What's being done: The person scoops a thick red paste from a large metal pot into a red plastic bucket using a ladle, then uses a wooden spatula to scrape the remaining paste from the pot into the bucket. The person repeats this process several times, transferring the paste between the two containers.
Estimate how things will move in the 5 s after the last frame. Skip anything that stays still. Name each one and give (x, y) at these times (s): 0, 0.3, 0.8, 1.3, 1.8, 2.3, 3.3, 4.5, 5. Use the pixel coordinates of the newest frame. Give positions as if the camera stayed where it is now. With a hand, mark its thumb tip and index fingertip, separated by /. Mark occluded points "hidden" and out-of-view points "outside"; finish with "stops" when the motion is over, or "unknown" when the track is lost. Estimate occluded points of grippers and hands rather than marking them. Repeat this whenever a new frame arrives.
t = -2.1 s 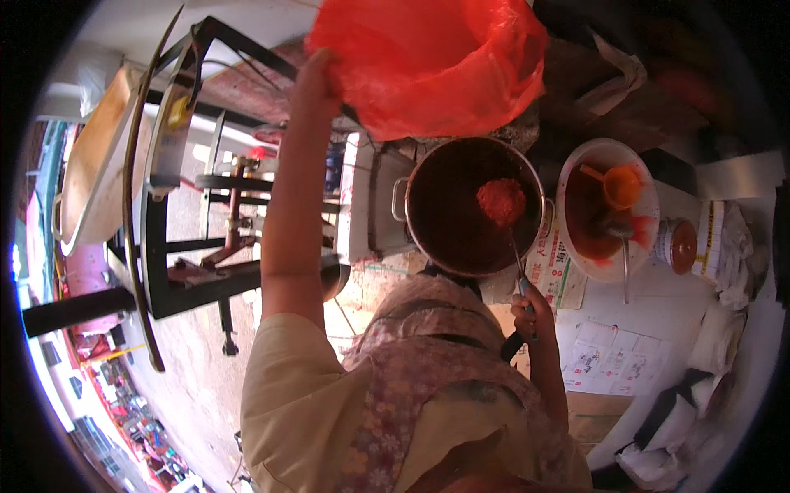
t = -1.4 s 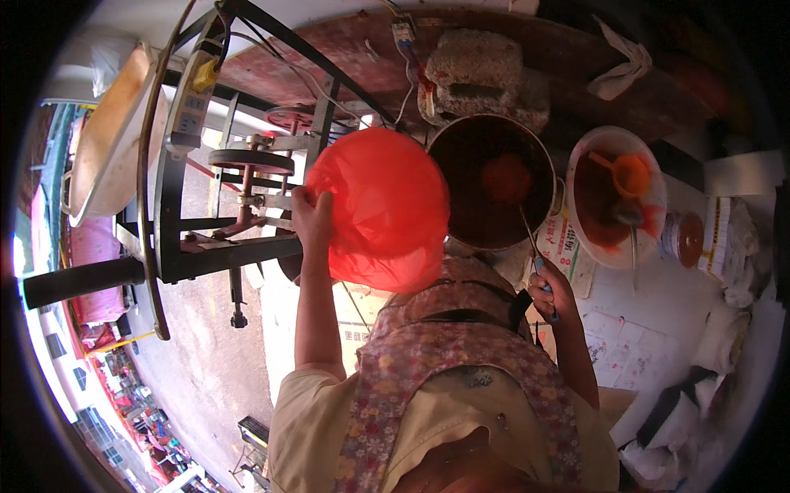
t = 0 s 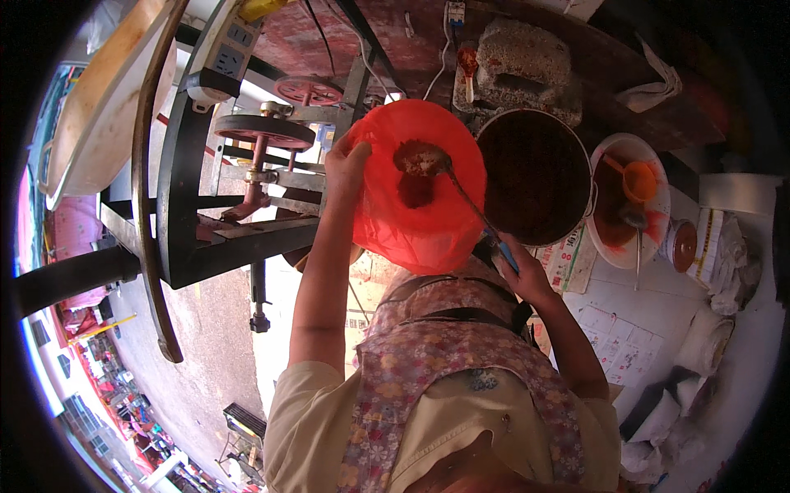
metal ladle with blue handle: (467, 201) (536, 190) (531, 231) (513, 200) (525, 207) (500, 203) (539, 213) (533, 200) (477, 211)
left hand: (366, 146)/(366, 128) (365, 146)/(363, 127) (355, 151)/(354, 136) (347, 156)/(345, 143) (354, 152)/(369, 126) (369, 152)/(389, 134) (358, 153)/(378, 138) (368, 152)/(387, 139) (372, 148)/(392, 136)
right hand: (503, 260)/(505, 229) (535, 263)/(546, 238) (527, 210)/(525, 203) (513, 181)/(515, 185) (529, 201)/(529, 213) (507, 272)/(516, 242) (543, 208)/(544, 206) (543, 229)/(535, 213) (497, 273)/(499, 244)

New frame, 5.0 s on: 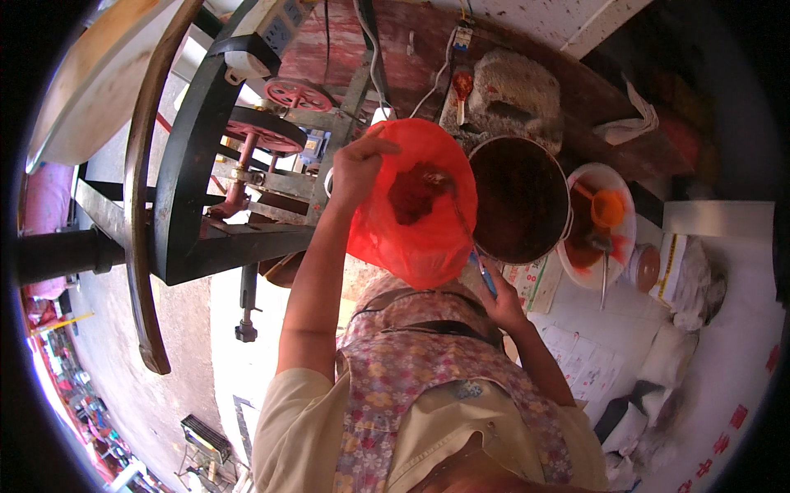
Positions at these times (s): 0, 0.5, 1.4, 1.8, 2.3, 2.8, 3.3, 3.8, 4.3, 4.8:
metal ladle with blue handle: (464, 229) (532, 222) (496, 230) (520, 253) (532, 235) (472, 237) (513, 219) (512, 230) (531, 254) (520, 261)
left hand: (371, 159)/(394, 148) (367, 155)/(389, 145) (374, 155)/(396, 143) (371, 155)/(394, 144) (375, 157)/(394, 146) (381, 154)/(392, 150) (373, 160)/(393, 141) (366, 151)/(398, 133) (362, 152)/(391, 133) (374, 148)/(401, 147)
right hand: (481, 288)/(484, 261) (535, 277)/(542, 253) (491, 239)/(488, 227) (516, 249)/(507, 239) (555, 274)/(545, 255) (493, 288)/(492, 262) (513, 287)/(518, 265) (512, 243)/(509, 225) (516, 248)/(506, 241) (539, 292)/(530, 276)

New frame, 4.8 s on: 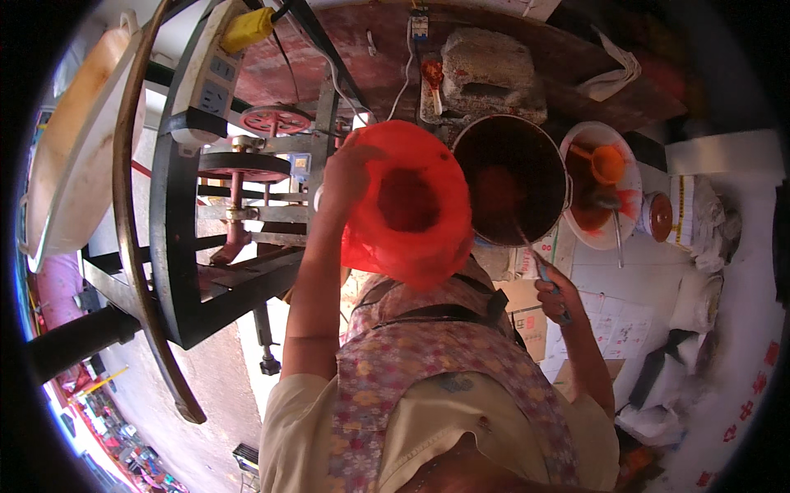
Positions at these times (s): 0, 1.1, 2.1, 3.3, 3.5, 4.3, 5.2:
bucket lined with red plastic bag: (406, 203) (401, 204) (408, 233) (424, 247) (423, 247) (428, 247) (411, 237)
metal ladle with blue handle: (525, 242) (466, 231) (532, 213) (537, 208) (537, 215) (547, 217) (547, 217)
left hand: (354, 163)/(381, 155) (341, 160)/(358, 131) (368, 208)/(353, 199) (374, 219)/(371, 211) (374, 222)/(370, 213) (371, 215)/(368, 209) (369, 207)/(368, 199)
right hand: (550, 270)/(538, 255) (504, 285)/(498, 258) (544, 283)/(543, 255) (541, 217)/(536, 216) (539, 221)/(537, 221) (499, 279)/(491, 262) (452, 286)/(448, 273)

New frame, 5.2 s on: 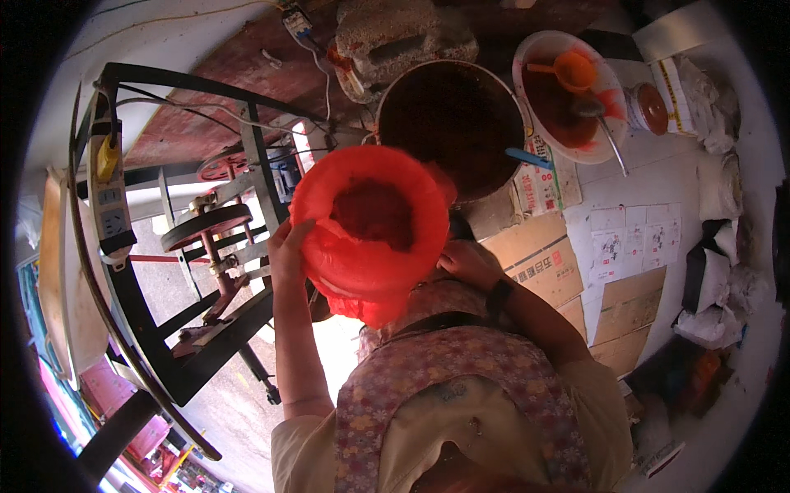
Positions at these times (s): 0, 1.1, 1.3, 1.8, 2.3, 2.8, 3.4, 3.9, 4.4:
metal ladle with blue handle: (511, 153) (494, 145) (485, 145) (496, 153) (517, 141) (448, 227) (475, 135) (455, 155) (474, 157)
left hand: (309, 222)/(310, 212) (309, 238)/(307, 230) (308, 238)/(307, 232) (309, 228)/(306, 223) (311, 216)/(313, 215) (316, 216)/(315, 217) (310, 224)/(309, 221) (307, 229)/(304, 226) (305, 228)/(303, 225)
right hand: (437, 260)/(430, 248) (512, 151)/(511, 153) (510, 151)/(508, 152) (516, 167)/(519, 164) (554, 183)/(543, 169) (509, 260)/(493, 232) (514, 160)/(500, 142) (469, 171)/(464, 169) (485, 175)/(473, 170)

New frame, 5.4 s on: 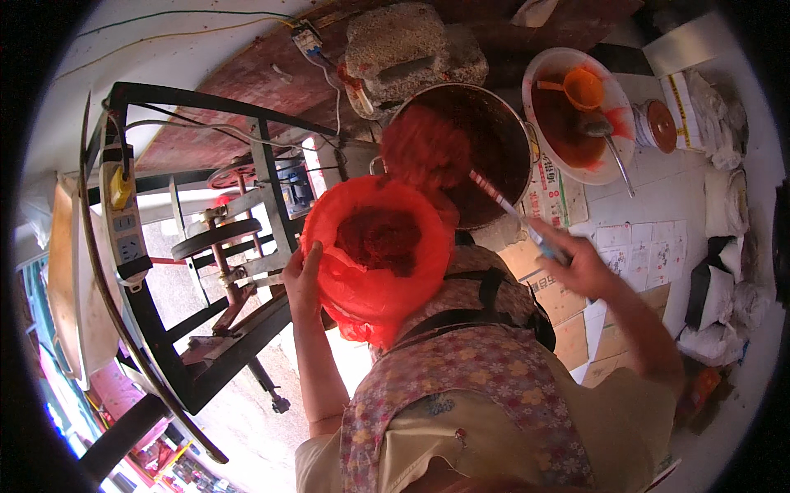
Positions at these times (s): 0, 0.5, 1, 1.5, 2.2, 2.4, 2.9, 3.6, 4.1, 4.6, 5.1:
metal ladle with blue handle: (494, 194) (456, 259) (467, 224) (471, 247) (483, 151) (476, 155) (505, 164) (487, 140) (512, 169) (528, 198) (528, 207)
left hand: (314, 244)/(318, 240) (316, 242)/(320, 243) (318, 243)/(321, 245) (319, 245)/(320, 244) (315, 252)/(315, 251) (316, 255)/(316, 252) (319, 256)/(316, 254) (324, 255)/(323, 256) (326, 254)/(326, 259) (321, 251)/(322, 255) (322, 250)/(323, 249)
right hand: (542, 260)/(531, 217) (519, 292)/(499, 270) (508, 272)/(502, 239) (502, 285)/(497, 251) (509, 177)/(492, 155) (490, 162)/(489, 157) (524, 174)/(513, 167) (506, 148)/(511, 152) (529, 175)/(515, 172) (553, 206)/(544, 204) (583, 265)/(559, 230)

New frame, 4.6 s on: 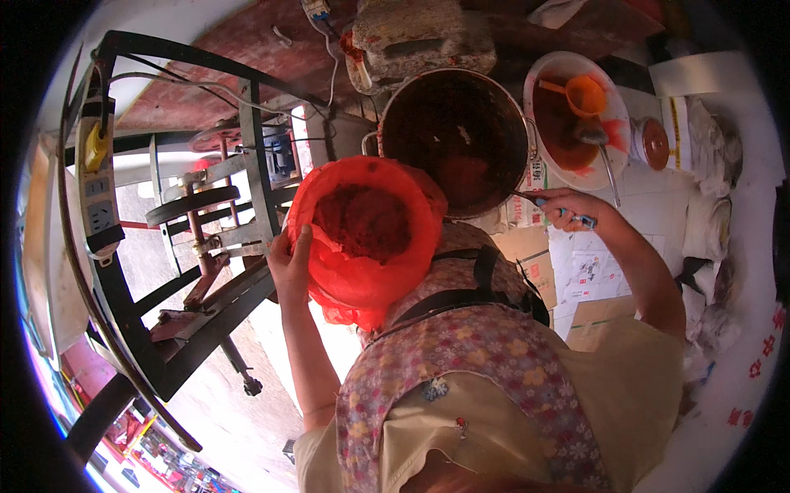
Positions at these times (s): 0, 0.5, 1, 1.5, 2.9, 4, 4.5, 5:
metal ladle with blue handle: (521, 195) (524, 205) (450, 252) (459, 236) (458, 155) (433, 241) (475, 195) (458, 151)
right hand: (545, 206)/(536, 203) (571, 270)/(551, 232) (507, 280)/(490, 260) (516, 273)/(504, 247) (448, 143)/(455, 147) (486, 285)/(468, 258) (518, 256)/(514, 224) (452, 159)/(456, 140)

